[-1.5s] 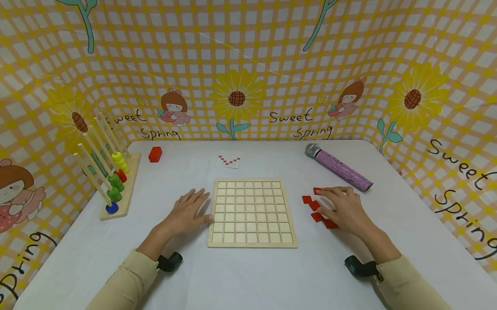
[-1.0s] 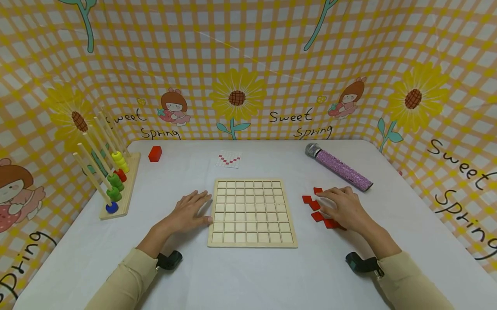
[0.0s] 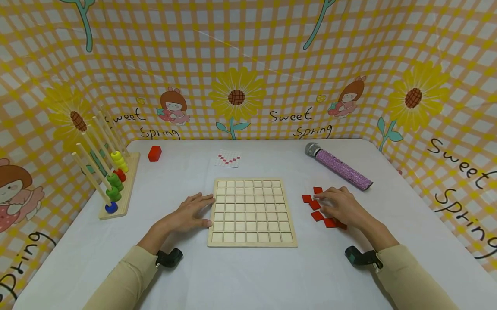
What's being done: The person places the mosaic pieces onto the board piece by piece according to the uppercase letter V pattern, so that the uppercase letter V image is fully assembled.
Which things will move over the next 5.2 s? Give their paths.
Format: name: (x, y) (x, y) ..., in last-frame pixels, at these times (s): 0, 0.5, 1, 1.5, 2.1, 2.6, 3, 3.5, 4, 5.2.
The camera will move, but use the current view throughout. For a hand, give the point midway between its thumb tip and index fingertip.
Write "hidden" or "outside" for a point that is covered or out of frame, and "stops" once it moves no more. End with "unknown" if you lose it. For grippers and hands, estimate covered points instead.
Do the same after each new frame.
red square mosaic tile: (315, 205) (315, 205) (315, 205) (315, 204) (306, 203) (292, 208) (281, 213) (269, 221) (260, 226) (258, 227)
right hand: (330, 202) (329, 203) (330, 204) (330, 202) (322, 202) (309, 208) (298, 212) (285, 221) (277, 224) (273, 226)

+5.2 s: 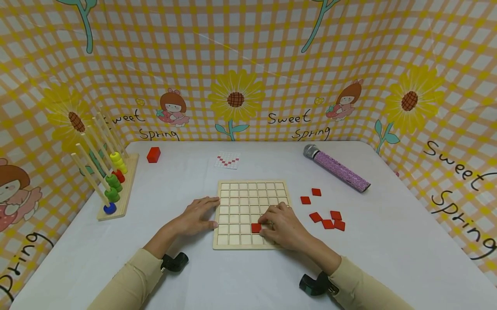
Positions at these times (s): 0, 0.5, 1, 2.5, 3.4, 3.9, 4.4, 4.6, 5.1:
red square mosaic tile: (305, 200) (305, 200) (305, 200) (305, 200) (301, 200) (288, 204) (269, 213) (262, 215) (249, 218)
right hand: (272, 227) (284, 216) (306, 203) (320, 198) (315, 199) (302, 204) (283, 212) (276, 214) (264, 216)

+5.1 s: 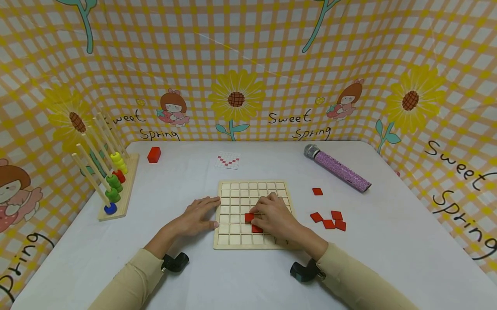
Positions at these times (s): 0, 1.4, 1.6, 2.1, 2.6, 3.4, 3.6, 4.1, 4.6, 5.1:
right hand: (264, 216) (260, 217) (261, 215) (275, 206) (305, 199) (327, 193) (329, 192) stops

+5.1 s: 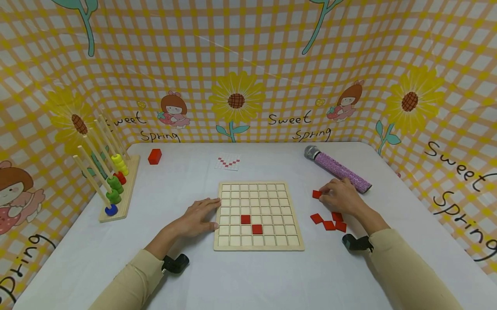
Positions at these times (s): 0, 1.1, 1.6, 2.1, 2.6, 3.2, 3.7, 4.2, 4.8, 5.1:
red square mosaic tile: (316, 194) (274, 208) (255, 211) (241, 210) (236, 210) stops
right hand: (332, 194) (291, 207) (271, 210) (258, 209) (252, 209) (251, 209) (251, 209) (260, 206) (288, 206) (307, 211)

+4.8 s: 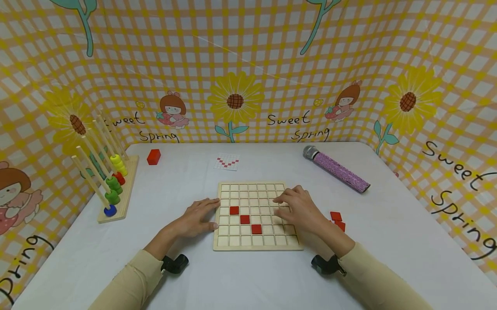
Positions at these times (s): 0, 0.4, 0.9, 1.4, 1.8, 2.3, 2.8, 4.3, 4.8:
red square mosaic tile: (315, 218) (315, 218) (315, 218) (315, 218) (316, 219) (316, 219) (304, 216) (234, 205) (226, 202)
right hand: (287, 206) (306, 211) (321, 215) (329, 218) (330, 218) (331, 218) (319, 215) (251, 204) (243, 203)

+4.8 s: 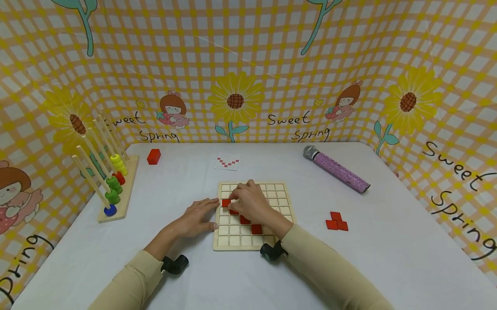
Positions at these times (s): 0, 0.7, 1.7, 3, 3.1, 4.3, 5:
right hand: (243, 202) (241, 201) (241, 201) (278, 204) (286, 205) (352, 221) (356, 225)

